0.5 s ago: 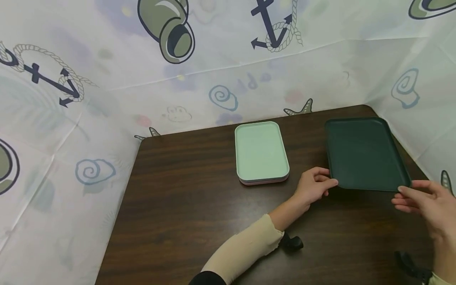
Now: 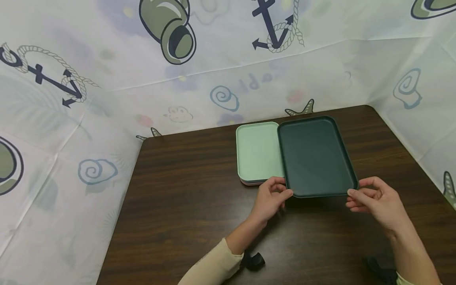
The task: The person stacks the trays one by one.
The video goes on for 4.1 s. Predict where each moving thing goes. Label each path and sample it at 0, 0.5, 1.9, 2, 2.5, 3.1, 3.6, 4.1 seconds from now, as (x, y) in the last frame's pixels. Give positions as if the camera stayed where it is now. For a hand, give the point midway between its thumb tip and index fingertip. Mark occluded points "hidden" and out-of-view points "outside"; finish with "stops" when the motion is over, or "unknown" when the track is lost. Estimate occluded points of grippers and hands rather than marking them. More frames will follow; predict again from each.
dark green tray: (316, 157) (271, 180) (266, 180) (266, 178) (265, 169) (263, 162) (262, 157) hidden
left hand: (284, 188) (244, 212) (234, 204) (235, 202) (235, 194) (234, 183) (233, 178) unknown
right hand: (346, 189) (299, 207) (288, 207) (287, 205) (286, 194) (283, 185) (282, 180) unknown

